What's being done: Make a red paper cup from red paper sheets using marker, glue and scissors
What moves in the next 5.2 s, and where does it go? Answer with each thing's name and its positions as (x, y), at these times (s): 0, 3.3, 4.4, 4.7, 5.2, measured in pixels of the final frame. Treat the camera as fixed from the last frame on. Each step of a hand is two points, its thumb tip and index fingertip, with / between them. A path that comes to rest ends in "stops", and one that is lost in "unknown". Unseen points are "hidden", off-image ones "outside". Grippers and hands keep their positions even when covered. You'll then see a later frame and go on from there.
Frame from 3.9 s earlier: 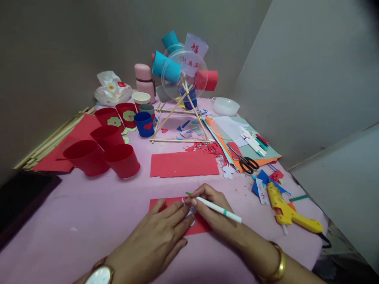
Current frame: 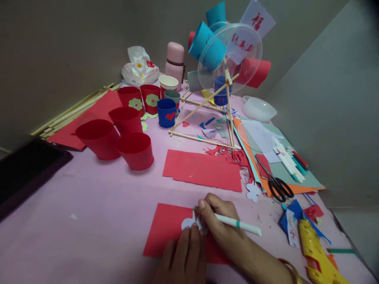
white marker with green tip: (230, 222) (240, 224) (221, 268) (217, 265) (216, 263)
right hand: (198, 201)/(206, 221) (207, 202)/(213, 222) (193, 234)/(195, 249) (190, 233)/(194, 249) (188, 231)/(190, 247)

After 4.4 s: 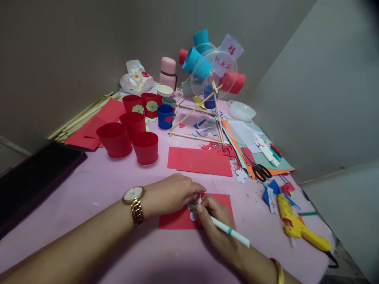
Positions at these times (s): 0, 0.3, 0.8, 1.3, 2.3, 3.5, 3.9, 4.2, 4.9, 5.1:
white marker with green tip: (220, 226) (217, 225) (216, 224) (219, 225) (224, 224) (228, 221) (226, 223) (236, 220) (232, 231) (228, 230)
right hand: (197, 206)/(200, 218) (194, 206)/(198, 219) (193, 206)/(195, 218) (194, 207)/(199, 220) (200, 207)/(205, 220) (202, 203)/(208, 219) (200, 206)/(208, 221) (210, 201)/(215, 218) (206, 211)/(214, 226) (203, 211)/(210, 226)

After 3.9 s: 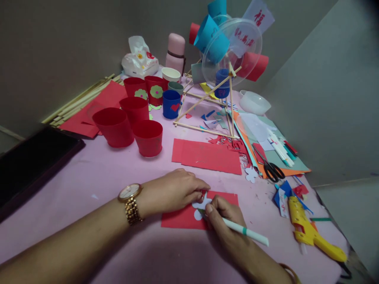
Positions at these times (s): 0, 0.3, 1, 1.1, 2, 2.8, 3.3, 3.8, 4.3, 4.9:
white marker with green tip: (234, 226) (247, 225) (241, 236) (236, 235) (232, 235) (232, 236) (234, 236) (236, 236) (239, 233) (240, 229)
left hand: (201, 195)/(210, 195) (203, 198)/(208, 201) (204, 200)/(212, 202) (204, 200)/(210, 202) (204, 200)/(216, 200) (204, 200)/(213, 201) (205, 200)/(214, 201) (205, 200)/(215, 199) (205, 201)/(215, 200) (204, 207)/(218, 200)
right hand: (206, 206)/(214, 222) (217, 200)/(221, 219) (212, 212)/(220, 229) (209, 211)/(216, 227) (204, 212)/(211, 226) (203, 215)/(213, 230) (205, 216)/(216, 231) (206, 218)/(216, 231) (209, 215)/(219, 229) (211, 213)/(218, 227)

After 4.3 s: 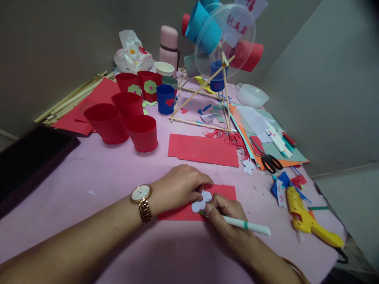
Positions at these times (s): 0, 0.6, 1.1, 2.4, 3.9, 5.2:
white marker with green tip: (235, 222) (236, 219) (237, 219) (237, 214) (230, 207) (260, 213)
white paper butterfly template: (201, 202) (201, 202) (201, 202) (201, 202) (196, 196) (254, 181)
left hand: (201, 194)/(212, 193) (200, 200)/(214, 192) (199, 199)/(213, 192) (200, 197)/(214, 191) (188, 170)/(192, 164) (188, 201)/(195, 196)
right hand: (205, 207)/(215, 220) (207, 205)/(214, 218) (207, 204)/(215, 218) (212, 203)/(219, 216) (213, 194)/(214, 192) (236, 189)/(229, 189)

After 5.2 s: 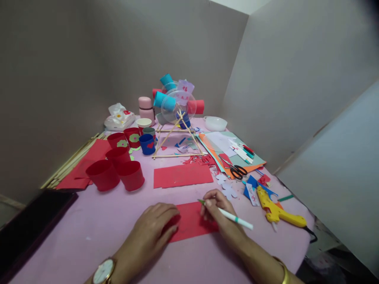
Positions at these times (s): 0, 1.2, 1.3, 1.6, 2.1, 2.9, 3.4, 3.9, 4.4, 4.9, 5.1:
white marker with green tip: (226, 214) (213, 222) (213, 220) (212, 221) (208, 225) (206, 224) (205, 225) (202, 226) (202, 227) (204, 228) (205, 227)
left hand: (175, 223)/(182, 218) (177, 232)/(180, 211) (177, 231)/(180, 210) (176, 232)/(180, 210) (175, 234)/(179, 211) stops
right hand: (206, 200)/(204, 203) (194, 208)/(198, 224) (195, 206)/(200, 223) (194, 206)/(199, 223) (189, 212)/(197, 225) (188, 211)/(195, 224) (185, 213)/(192, 225) (182, 217)/(189, 229) (181, 220)/(189, 232) (182, 221)/(191, 233) (184, 220)/(192, 232)

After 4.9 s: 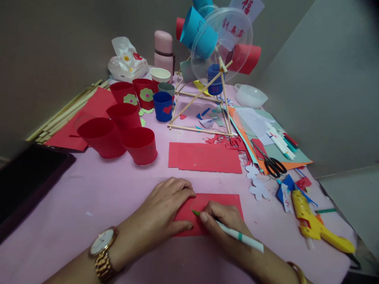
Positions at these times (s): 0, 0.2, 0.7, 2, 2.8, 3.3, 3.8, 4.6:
white marker with green tip: (229, 231) (231, 231) (234, 228) (243, 215) (237, 225) (234, 227) stops
right hand: (200, 214)/(209, 230) (202, 213)/(212, 230) (205, 212)/(213, 229) (215, 202)/(218, 219) (208, 210)/(215, 227) (205, 213)/(213, 229) (204, 216)/(214, 232) (206, 219)/(218, 235)

